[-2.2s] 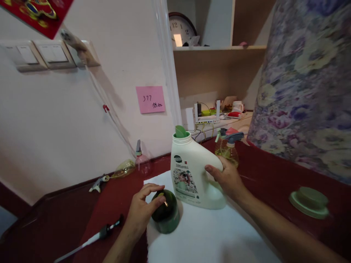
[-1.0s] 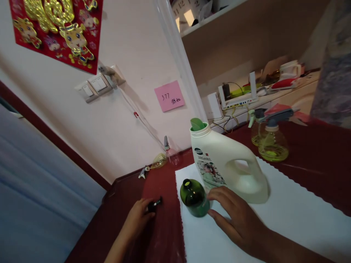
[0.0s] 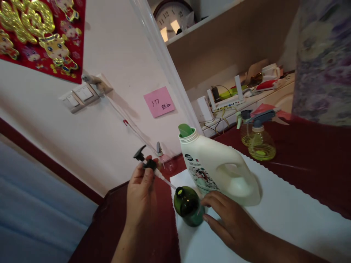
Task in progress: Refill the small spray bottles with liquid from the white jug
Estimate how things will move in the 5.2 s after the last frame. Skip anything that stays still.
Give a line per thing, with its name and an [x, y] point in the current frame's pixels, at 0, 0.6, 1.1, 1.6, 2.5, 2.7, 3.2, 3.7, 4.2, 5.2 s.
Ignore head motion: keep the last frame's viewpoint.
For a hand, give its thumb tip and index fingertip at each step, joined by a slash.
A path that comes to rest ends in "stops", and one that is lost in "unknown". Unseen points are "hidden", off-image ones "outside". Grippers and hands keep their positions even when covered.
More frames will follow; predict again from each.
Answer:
black pump head with tube: [150, 164] [173, 183] [176, 187] [175, 185] [176, 186] [177, 185] [174, 186] [175, 192] stops
left hand: [149, 165]/[147, 159] [177, 188]/[173, 181] [182, 194]/[177, 184] [181, 194]/[179, 184] [177, 191]/[177, 183] [182, 192]/[176, 186] [181, 193]/[181, 186] [186, 197]/[182, 190] [187, 196]/[180, 189] [182, 198]/[184, 191]
right hand: [207, 214]/[201, 209] [206, 215]/[199, 209] [190, 213]/[182, 188] [190, 214]/[179, 185] [191, 214]/[181, 187] [192, 215]/[182, 187] [195, 210]/[174, 186] [194, 209]/[180, 188] [194, 210]/[181, 190] [193, 209]/[175, 193]

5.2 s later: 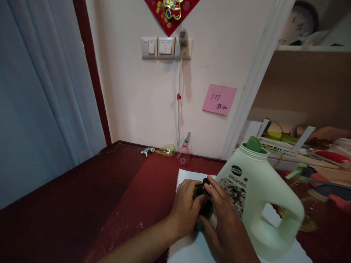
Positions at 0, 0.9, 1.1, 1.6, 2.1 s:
left hand: [203, 194]/[206, 189] [207, 194]/[202, 187] [205, 194]/[203, 188] [181, 173]/[184, 170] [177, 170]/[177, 169]
right hand: [209, 211]/[204, 186] [209, 211]/[204, 185] [208, 211]/[203, 185] [197, 217]/[209, 186] [193, 228]/[204, 187]

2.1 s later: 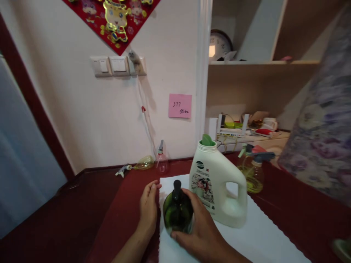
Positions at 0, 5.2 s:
dark green bottle: [178, 213] [279, 178]
black pump head with tube: [177, 190] [282, 158]
grey trigger spray head with tube: [161, 147] [151, 142]
left hand: [155, 183]/[157, 181] [165, 160]/[153, 151]

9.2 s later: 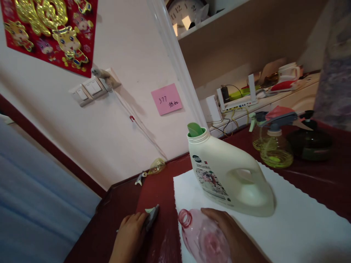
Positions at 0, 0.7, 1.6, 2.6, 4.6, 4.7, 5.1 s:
white jug with green spout: [227, 173] [227, 173] [227, 173] [259, 172] hidden hidden [252, 173]
pink spray bottle: [204, 236] [205, 235] [202, 236] [194, 210] [188, 219] stops
grey trigger spray head with tube: [150, 217] [151, 219] [148, 224] stops
left hand: [141, 225]/[150, 219] [141, 227]/[150, 217] outside/[188, 202] [202, 230]/[184, 187] [191, 198]/[188, 187] stops
right hand: [212, 262]/[201, 213] [217, 257]/[203, 208] [236, 168]/[244, 145] [242, 160]/[244, 130] unknown

